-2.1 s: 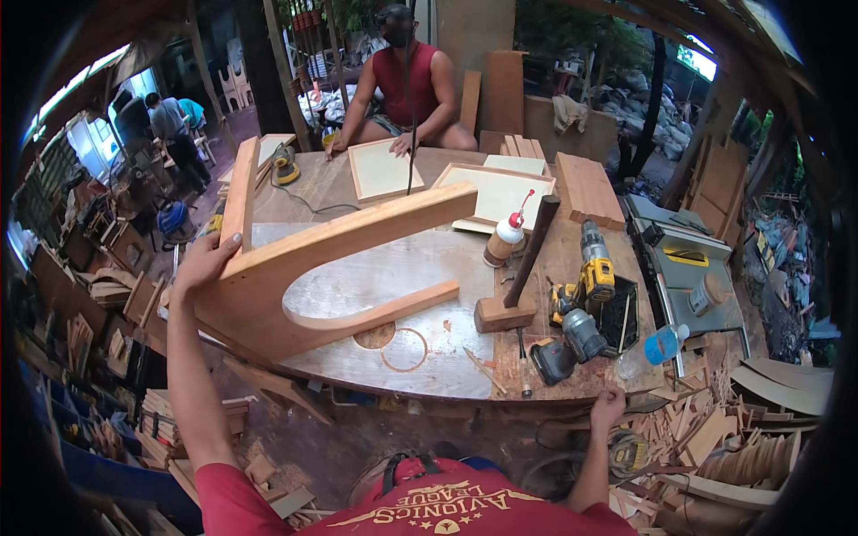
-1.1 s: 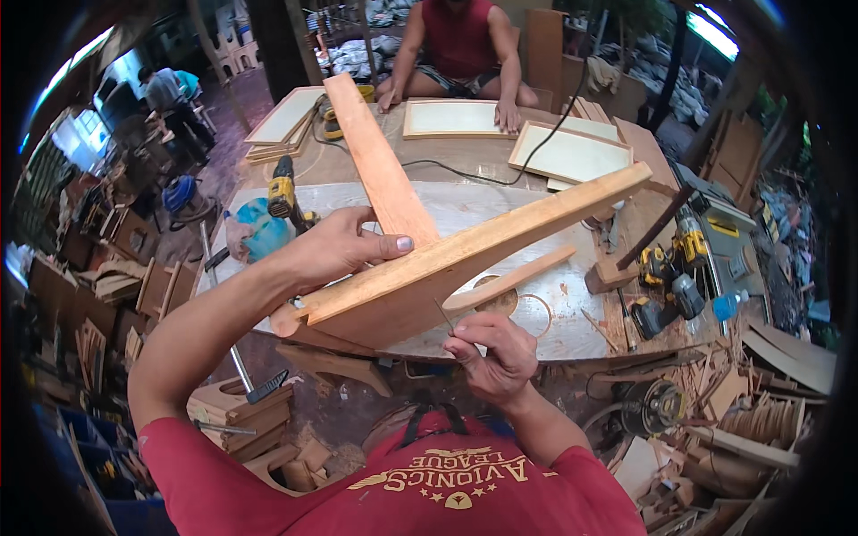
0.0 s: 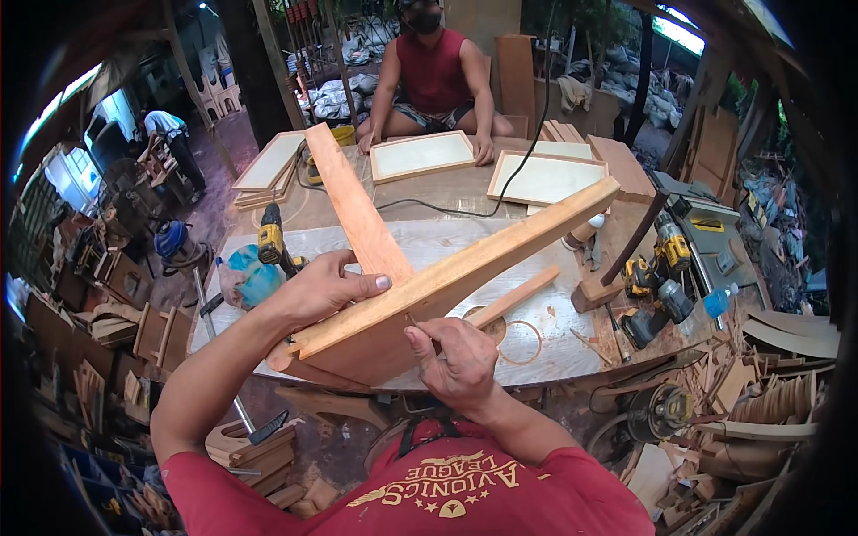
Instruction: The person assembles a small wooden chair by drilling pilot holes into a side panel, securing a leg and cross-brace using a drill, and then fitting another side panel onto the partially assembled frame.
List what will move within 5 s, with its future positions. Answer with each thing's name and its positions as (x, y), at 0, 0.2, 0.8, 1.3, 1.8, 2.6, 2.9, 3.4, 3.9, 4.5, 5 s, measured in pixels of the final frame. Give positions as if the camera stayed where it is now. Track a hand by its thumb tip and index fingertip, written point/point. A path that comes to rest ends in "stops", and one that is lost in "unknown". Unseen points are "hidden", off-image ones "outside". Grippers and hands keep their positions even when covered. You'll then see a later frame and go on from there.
arched wooden side panel with cross-brace: (391, 322) (391, 326) (391, 322) (390, 323) (405, 307) (403, 326) (415, 341) (403, 329) (399, 322) stops
gray and black impact driver: (660, 311) (660, 311) (660, 311) (660, 311) (660, 311) (668, 340) (683, 401) (548, 434) (510, 439) (503, 436) (504, 435)
left hand: (393, 281)/(376, 269) (393, 283)/(378, 271) (391, 276)/(379, 271) (387, 278)/(374, 270) (371, 280)/(364, 268) (375, 215)/(363, 230) (359, 218)/(366, 226) (348, 181)/(367, 183) stops
right hand: (409, 333)/(421, 330) (412, 328)/(423, 337) (418, 331)/(425, 335) (413, 327)/(427, 348) (625, 347)/(641, 344) (661, 339)/(672, 332) (675, 401)/(685, 380) (520, 439)/(538, 410) (479, 443)/(502, 414) (477, 445)/(497, 406) (479, 447)/(498, 401)

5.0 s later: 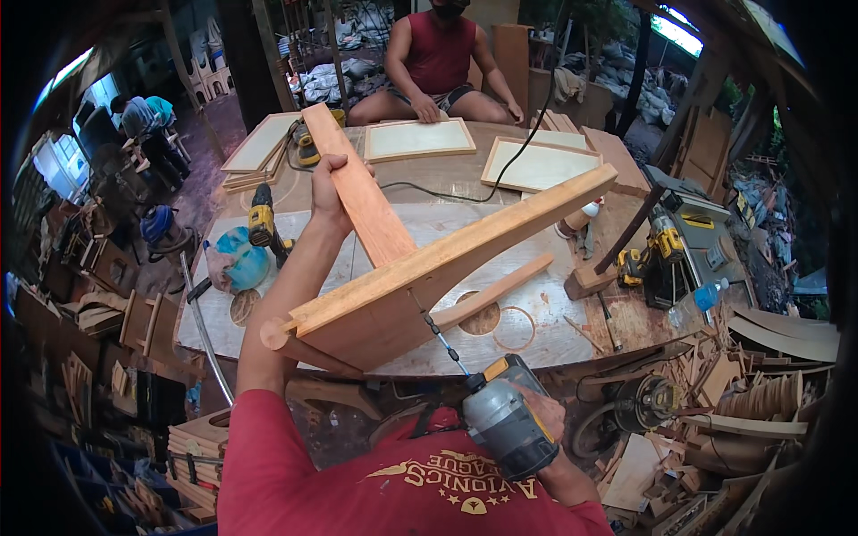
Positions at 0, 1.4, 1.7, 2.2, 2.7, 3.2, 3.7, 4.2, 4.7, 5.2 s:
arched wooden side panel with cross-brace: (394, 303) (399, 313) (397, 310) (396, 313) (408, 315) (412, 321) (412, 319) (411, 320) (412, 329) (418, 341)
gray and black impact driver: (509, 421) (498, 420) (501, 415) (504, 413) (503, 420) (500, 418) (497, 403) (500, 402) (550, 432) (675, 386)
left hand: (342, 155)/(362, 162) (342, 159)/(364, 165) (340, 161)/(363, 170) (341, 162)/(361, 168) (343, 164)/(365, 169) (343, 166)/(368, 171) (340, 168)/(365, 173) (339, 169)/(365, 173) (339, 171)/(364, 175) (276, 208)/(304, 206)
right hand: (481, 433)/(501, 386) (471, 432)/(488, 393) (470, 429)/(487, 388) (469, 430)/(488, 388) (473, 429)/(490, 396) (471, 428)/(493, 389) (469, 413)/(486, 379) (475, 415)/(489, 383) (519, 425)/(536, 402) (648, 385)/(660, 382)

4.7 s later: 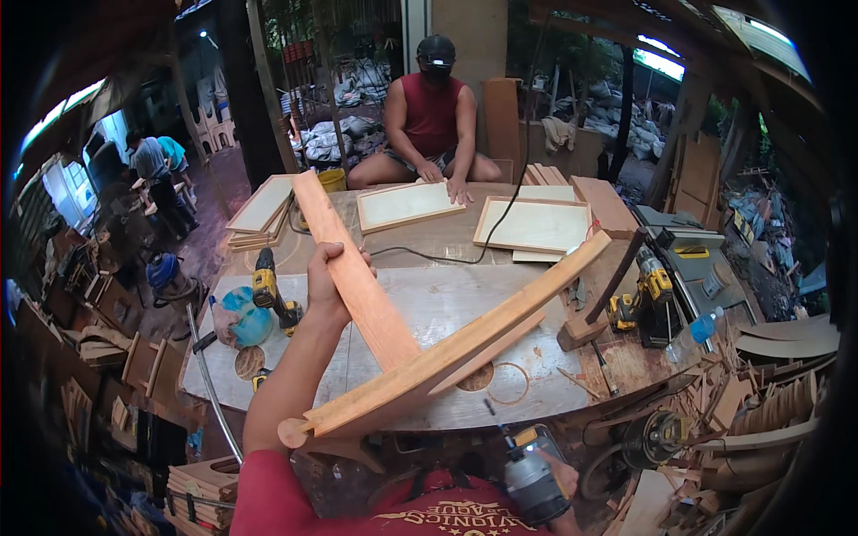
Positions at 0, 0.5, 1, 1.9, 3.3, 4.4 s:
arched wooden side panel with cross-brace: (405, 389) (411, 399) (474, 433) (499, 410) (463, 414) (461, 405)
gray and black impact driver: (534, 478) (670, 422) (658, 358) stops
left hand: (334, 244)/(357, 247) (277, 280)/(303, 277) (340, 394)/(323, 375) (500, 320)/(451, 323) (501, 350)/(479, 321) (398, 413)/(389, 399)
right hand: (511, 473)/(527, 452) (647, 423)/(659, 418) (638, 358)/(646, 353) (641, 371)/(660, 360) (539, 457)/(534, 440) (501, 444)/(507, 429)

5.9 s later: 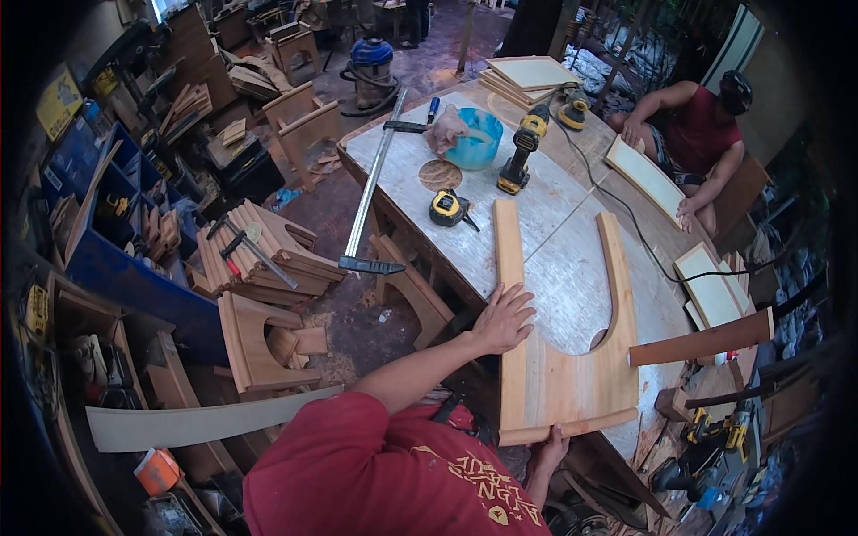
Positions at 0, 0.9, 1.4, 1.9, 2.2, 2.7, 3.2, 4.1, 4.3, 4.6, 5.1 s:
arched wooden side panel with cross-brace: (571, 367) (578, 362) (588, 360) (605, 357) (606, 348) (609, 346) (611, 348) (614, 340) (613, 342) (617, 342) (626, 335)
left hand: (528, 330)/(533, 310) (487, 336)/(523, 312) (491, 372)/(513, 344) (525, 386)/(539, 353) (527, 376)/(545, 344) (533, 369)/(556, 338) (539, 372)/(561, 341) (531, 372)/(550, 333) (534, 387)/(548, 350) (539, 390)/(551, 354) (549, 349)/(545, 328)
right hand: (559, 424)/(563, 419) (550, 423)/(574, 425) (577, 424)/(599, 420) (593, 419)/(622, 410) (576, 430)/(610, 417) (583, 427)/(614, 412) (590, 427)/(619, 415) (588, 431)/(609, 418) (591, 431)/(609, 418) (593, 431)/(610, 417) (598, 437)/(612, 421)

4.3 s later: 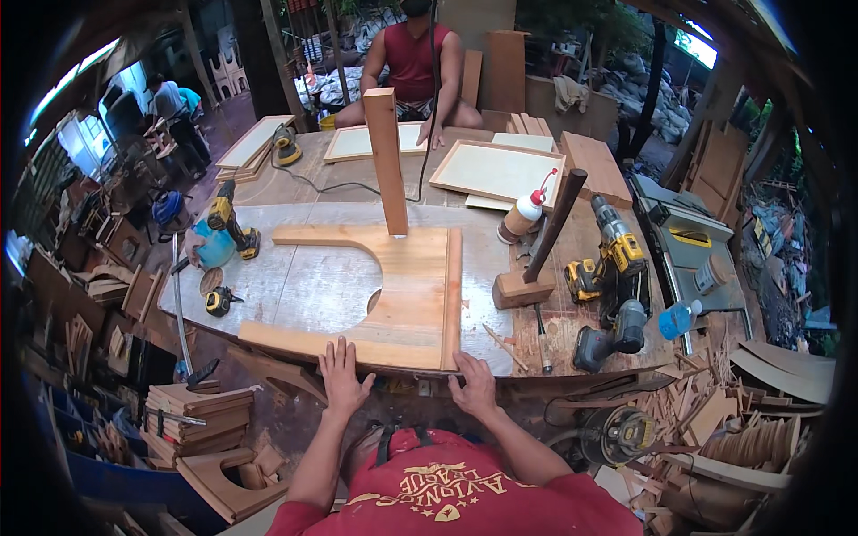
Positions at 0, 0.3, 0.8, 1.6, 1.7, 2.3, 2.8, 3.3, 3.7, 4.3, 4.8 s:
pinkish cloth rag: (193, 247) (193, 247) (193, 247) (197, 245) (188, 247) (269, 307) (390, 253) (393, 252) (427, 242) (415, 253) (443, 238)
left hand: (370, 378)/(348, 344) (374, 378)/(351, 345) (328, 345)/(317, 332) (196, 256)/(192, 255) (187, 255)/(184, 256) (255, 306)/(260, 304) (352, 333)/(346, 321) (368, 347)/(359, 333) stops
right hand: (453, 377)/(457, 354) (455, 375)/(458, 352) (471, 375)/(470, 353) (488, 400)/(504, 383) (484, 396)/(499, 379) (288, 339)/(294, 290) (385, 271)/(392, 254) (405, 262)/(399, 249) (430, 249)/(435, 245) (422, 249)/(422, 246) (436, 244)/(438, 239)

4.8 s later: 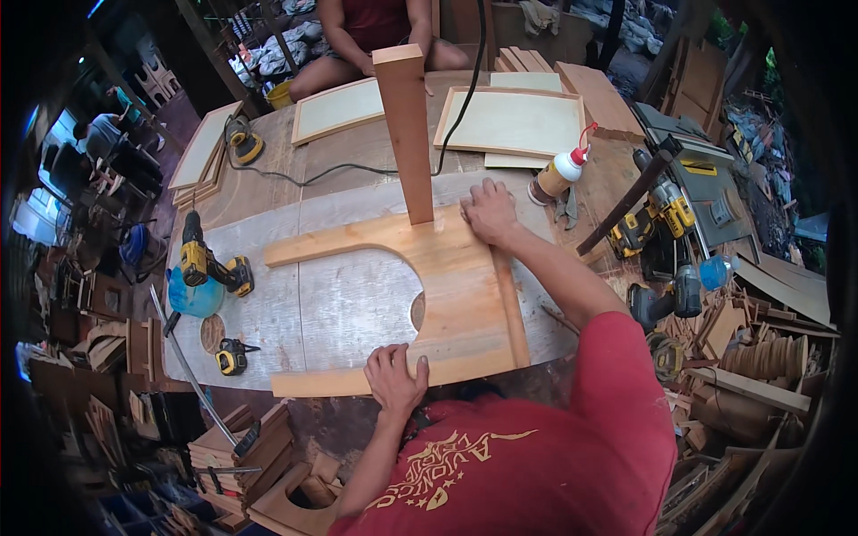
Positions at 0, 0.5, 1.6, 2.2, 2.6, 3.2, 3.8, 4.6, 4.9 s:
arched wooden side panel with cross-brace: (440, 292) (442, 290) (441, 292) (448, 296) (449, 293) (452, 265) (458, 287) (440, 308) (461, 318)
pinkish cloth rag: (468, 210) (465, 243) (437, 241) (422, 236) (392, 252) (259, 320) (264, 325) stops
left hand: (422, 360)/(405, 347) (423, 359)/(406, 346) (425, 360)/(407, 347) (431, 359)/(411, 345) (438, 359)/(416, 341) (443, 373)/(426, 343) (442, 383)/(427, 347) (435, 399)/(416, 350) (453, 425)/(430, 371)
right hand: (463, 220)/(462, 212) (469, 238)/(470, 228) (442, 243)/(439, 234) (434, 236)/(430, 228) (398, 254)/(393, 247) (269, 328)/(260, 312) (423, 345)/(422, 319) (512, 363)/(512, 359) (562, 379)/(556, 364)

